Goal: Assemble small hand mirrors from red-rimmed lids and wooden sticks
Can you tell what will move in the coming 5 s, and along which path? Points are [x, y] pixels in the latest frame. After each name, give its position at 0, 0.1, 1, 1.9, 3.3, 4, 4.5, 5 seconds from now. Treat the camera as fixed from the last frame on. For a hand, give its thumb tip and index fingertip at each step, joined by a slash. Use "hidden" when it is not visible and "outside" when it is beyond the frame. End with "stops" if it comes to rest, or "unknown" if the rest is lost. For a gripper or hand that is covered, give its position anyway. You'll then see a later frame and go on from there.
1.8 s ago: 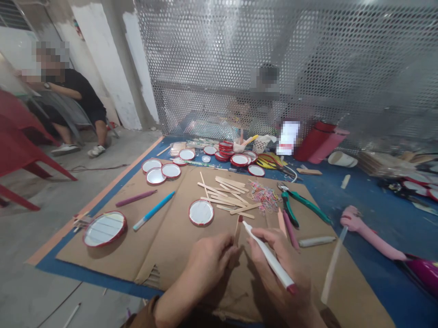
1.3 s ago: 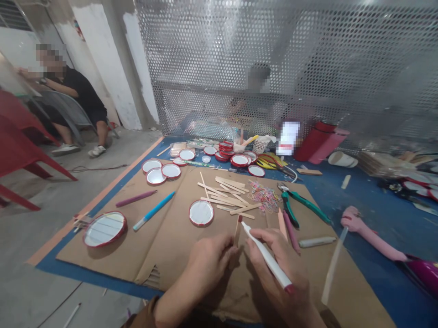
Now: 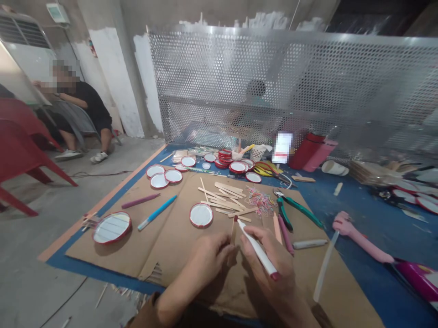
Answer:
white marker with red end: [258, 249] [261, 251] [308, 233] [293, 220] stops
peach marker: [277, 229] [277, 229] [277, 229] [277, 229] [276, 257] [261, 267] stops
left hand: [231, 246]/[228, 256] [232, 246]/[228, 256] [225, 241]/[224, 251] [229, 247]/[228, 261] [229, 251]/[227, 264] stops
right hand: [247, 240]/[244, 233] [247, 239]/[244, 232] [315, 232]/[299, 220] [289, 216]/[289, 223] [265, 251]/[262, 249] [250, 256]/[248, 248] stops

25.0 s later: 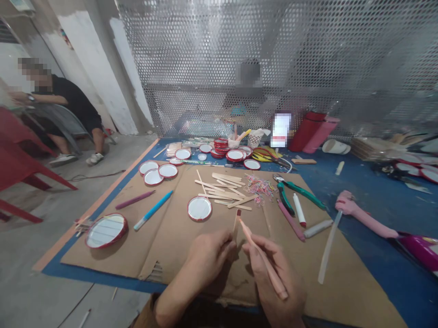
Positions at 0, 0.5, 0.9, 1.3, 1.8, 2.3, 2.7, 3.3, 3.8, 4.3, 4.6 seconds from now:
wooden stick with red tip: [236, 227] [235, 227] [235, 226] [232, 224] [233, 224] [234, 225] [223, 215] [229, 220] [235, 222] [237, 223] [237, 224]
peach marker: [264, 259] [260, 257] [267, 263] [264, 259] [258, 257] [299, 234] [328, 212] [313, 207] stops
gray marker: [318, 229] [318, 229] [318, 229] [318, 229] [318, 229] [318, 229] [318, 229] [314, 231] [322, 249] [262, 258] [255, 254]
left hand: [229, 243]/[228, 254] [230, 244]/[227, 255] [230, 243]/[228, 253] [230, 241]/[227, 252] [230, 240]/[229, 250] [229, 241]/[229, 254] [226, 233]/[226, 245] [228, 238]/[225, 250] [230, 242]/[230, 254] [232, 244]/[231, 254] [232, 245]/[230, 254]
right hand: [252, 249]/[250, 240] [251, 250]/[248, 241] [254, 249]/[253, 241] [253, 251]/[252, 241] [248, 253]/[245, 243] [297, 229]/[286, 220] [337, 211]/[318, 199] [316, 222]/[310, 227] [300, 240]/[296, 234] [254, 251]/[255, 242] [249, 252]/[251, 241]

